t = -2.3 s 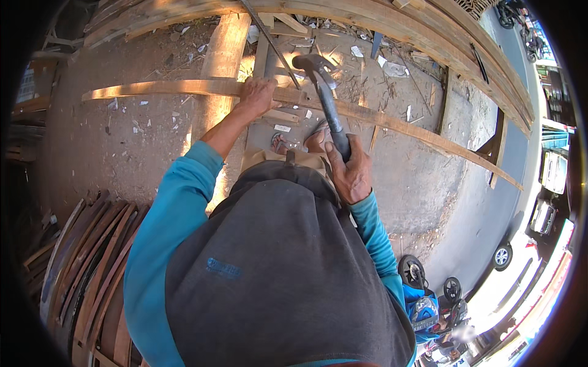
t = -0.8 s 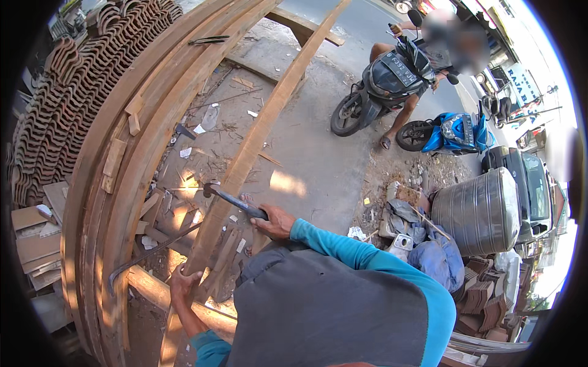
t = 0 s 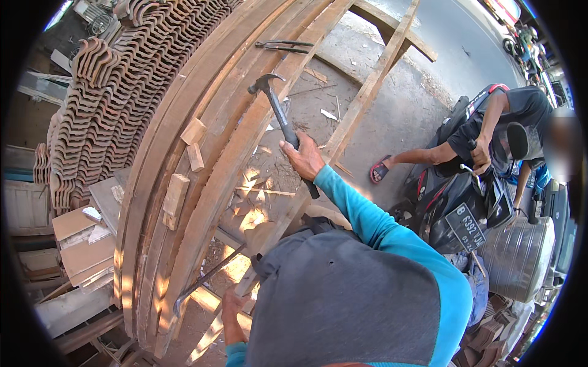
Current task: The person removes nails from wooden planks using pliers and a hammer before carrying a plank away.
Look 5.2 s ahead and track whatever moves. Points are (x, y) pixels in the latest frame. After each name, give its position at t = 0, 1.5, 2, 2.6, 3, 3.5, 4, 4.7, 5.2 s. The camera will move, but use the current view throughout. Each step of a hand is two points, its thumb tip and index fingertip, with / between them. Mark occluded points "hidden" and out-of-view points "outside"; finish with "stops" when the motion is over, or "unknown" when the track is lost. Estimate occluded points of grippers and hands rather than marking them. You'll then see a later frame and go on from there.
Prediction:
claw hammer with dark metal handle: (280, 119) (225, 195) (201, 244) (236, 304) (235, 313) (268, 243) (319, 194) (298, 200) (276, 240)
long narrow wooden plank: (308, 188) (291, 225) (302, 204) (292, 209) (290, 204) (302, 202) (294, 214) stops
small wooden block: (195, 157) (195, 157) (195, 157) (195, 157) (195, 157) (195, 157) (198, 156) (261, 231) (267, 277)
left hand: (249, 295)/(242, 287) (262, 285)/(249, 279) (255, 287)/(246, 279) (246, 283)/(242, 278) (251, 277)/(242, 271) (257, 286)/(240, 278) (209, 164)/(196, 159) (270, 235)/(253, 228) (275, 273)/(266, 277)
right hand: (281, 142)/(292, 143) (233, 201)/(226, 183) (199, 248)/(192, 238) (219, 309)/(221, 300) (215, 328)/(220, 313) (240, 237)/(250, 230) (318, 162)/(324, 166) (278, 187)/(283, 178) (259, 248)/(264, 233)

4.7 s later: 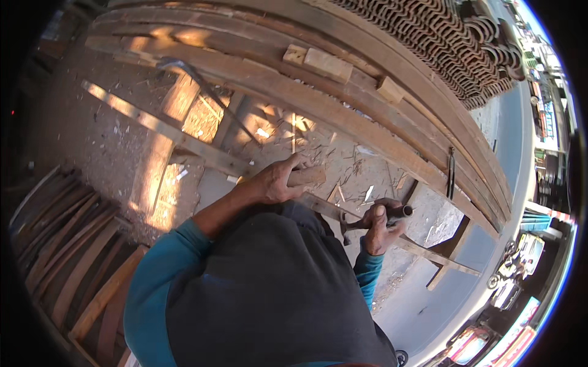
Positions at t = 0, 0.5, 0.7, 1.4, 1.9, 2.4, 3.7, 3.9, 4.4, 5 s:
claw hammer with dark metal handle: (365, 222) (324, 209) (285, 224) (198, 167) (219, 145) (226, 140) (236, 211) (238, 216) (232, 207) (185, 179)
long narrow wooden plank: (322, 206) (322, 206) (322, 206) (322, 206) (322, 206) (322, 206) (322, 206) (268, 171) (283, 184) (273, 190)
small wooden block: (307, 176) (238, 181) (241, 177) (244, 174) (246, 177) (250, 172) (240, 172) (239, 164) stops
left hand: (302, 185)/(303, 162) (244, 190)/(232, 177) (248, 187)/(236, 173) (253, 179)/(236, 166) (254, 181)/(237, 173) (256, 180)/(242, 174) (218, 165)/(228, 166) (227, 148)/(228, 155) (227, 149)/(230, 148) (226, 153)/(227, 142)
right hand: (379, 205)/(379, 203) (315, 195)/(320, 189) (304, 220)/(303, 194) (157, 138)/(181, 137) (157, 122)/(158, 113) (157, 130)/(178, 117) (226, 222)/(227, 214) (242, 235)/(229, 227) (250, 249)/(253, 227) (172, 164)/(197, 169)

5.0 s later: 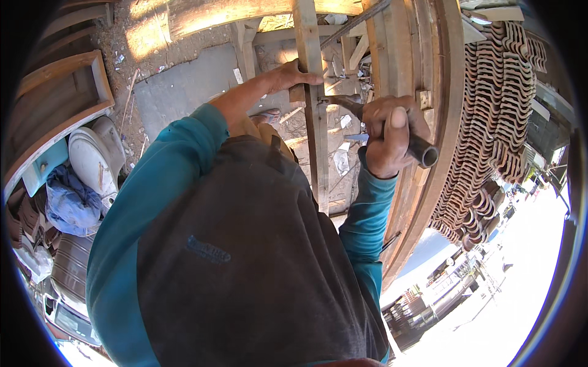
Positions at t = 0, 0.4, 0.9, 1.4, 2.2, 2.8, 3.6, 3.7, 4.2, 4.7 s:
claw hammer with dark metal handle: (367, 112) (360, 93) (363, 117) (390, 158) (358, 81) (338, 61) (351, 62) (358, 63) (376, 118) (371, 191)
small wooden block: (299, 93) (298, 95) (262, 128) (315, 110) stops
left hand: (323, 84)/(317, 70) (323, 84)/(319, 70) (269, 110)/(270, 116) (313, 120)/(311, 99) (311, 122)/(312, 102) (315, 120)/(313, 101) (330, 48)/(292, 32) (328, 46)/(292, 30) (322, 43)/(292, 24) (319, 43)/(288, 24)
right hand: (400, 106)/(383, 122) (392, 46)/(385, 73) (352, 92)/(362, 91) (428, 149)/(433, 142) (392, 19)/(386, 25) outside outside outside (419, 64)/(419, 90) (400, 222)/(391, 223)

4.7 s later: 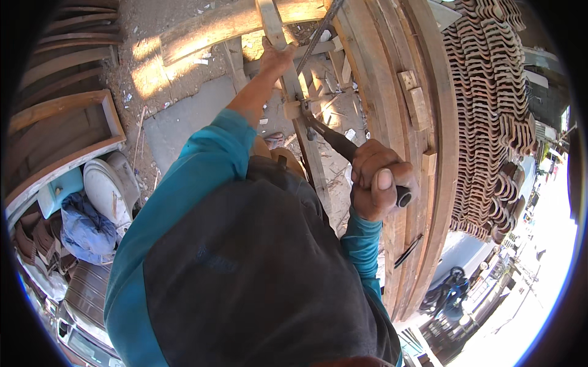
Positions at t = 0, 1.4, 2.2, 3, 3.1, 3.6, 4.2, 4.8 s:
claw hammer with dark metal handle: (344, 147) (329, 126) (387, 246) (356, 342) (362, 349) (378, 342) (428, 282) (408, 241)
small wooden block: (294, 109) (298, 108) (313, 132) (335, 178) (333, 174) (353, 176) (401, 156) (408, 165)
left hand: (296, 49)/(266, 40) (290, 118)/(310, 93) (299, 126)/(327, 121) (327, 177)/(343, 159) (326, 173)/(337, 154) (348, 173)/(352, 153) (386, 154)/(403, 149) (391, 161)/(409, 142)
right hand: (386, 174)/(380, 184) (391, 130)/(369, 161) (380, 270)/(363, 264) (344, 321)/(328, 321) (345, 333)/(330, 329) (354, 329)/(342, 323) (392, 307)/(398, 292) (375, 265)/(370, 254)

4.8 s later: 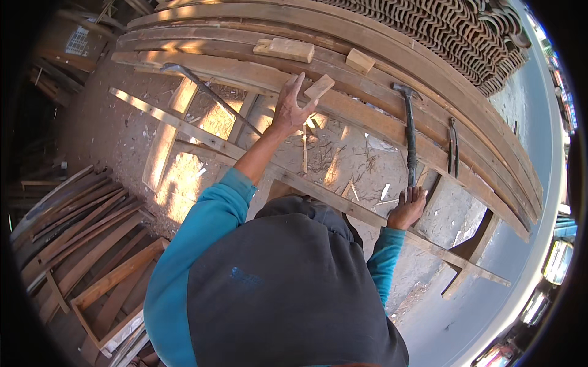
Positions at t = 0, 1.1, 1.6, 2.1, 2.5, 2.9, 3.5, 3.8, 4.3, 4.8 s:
claw hammer with dark metal handle: (411, 138) (350, 134) stops
long narrow wooden plank: (322, 194) (279, 176) (251, 155) (232, 149) (215, 145) (215, 145) (225, 148) (218, 159) (224, 162) (206, 167)
left hand: (314, 102)/(302, 75) (233, 258)/(233, 255) (201, 257)/(202, 257) (170, 238)/(173, 239) (156, 208)/(159, 206) (146, 128)/(141, 111) (155, 113)/(151, 100) (147, 125)/(149, 105) (149, 125)/(152, 107) (146, 129)/(139, 116)
right hand: (428, 194)/(421, 188) (269, 177)/(279, 163) (264, 165)/(265, 152) (257, 161)/(269, 154) (210, 204)/(220, 202) (214, 275)/(220, 277) (209, 246)/(215, 249) (210, 243)/(215, 246) (225, 231)/(230, 234) (223, 226)/(229, 230)

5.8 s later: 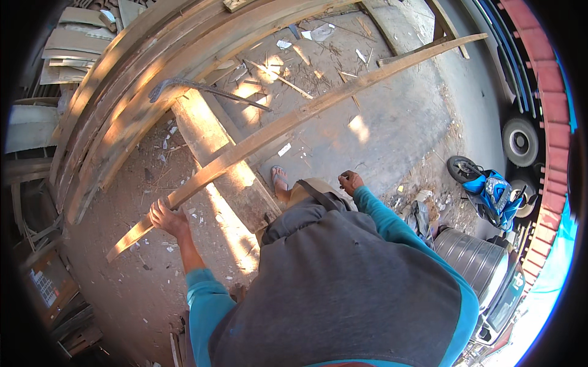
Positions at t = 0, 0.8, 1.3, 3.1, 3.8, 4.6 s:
long narrow wooden plank: (312, 108) (326, 87) (294, 77) hidden hidden hidden
left hand: (177, 206)/(158, 198) (168, 190)/(154, 171) (165, 178)/(157, 163) (190, 284)/(195, 283) (112, 292)/(115, 291) (108, 293)/(113, 294)
right hand: (338, 176)/(340, 177) (339, 190)/(340, 191) (333, 192)/(334, 193) (144, 212)/(145, 206) (115, 237)/(118, 231) (71, 246)/(72, 244)

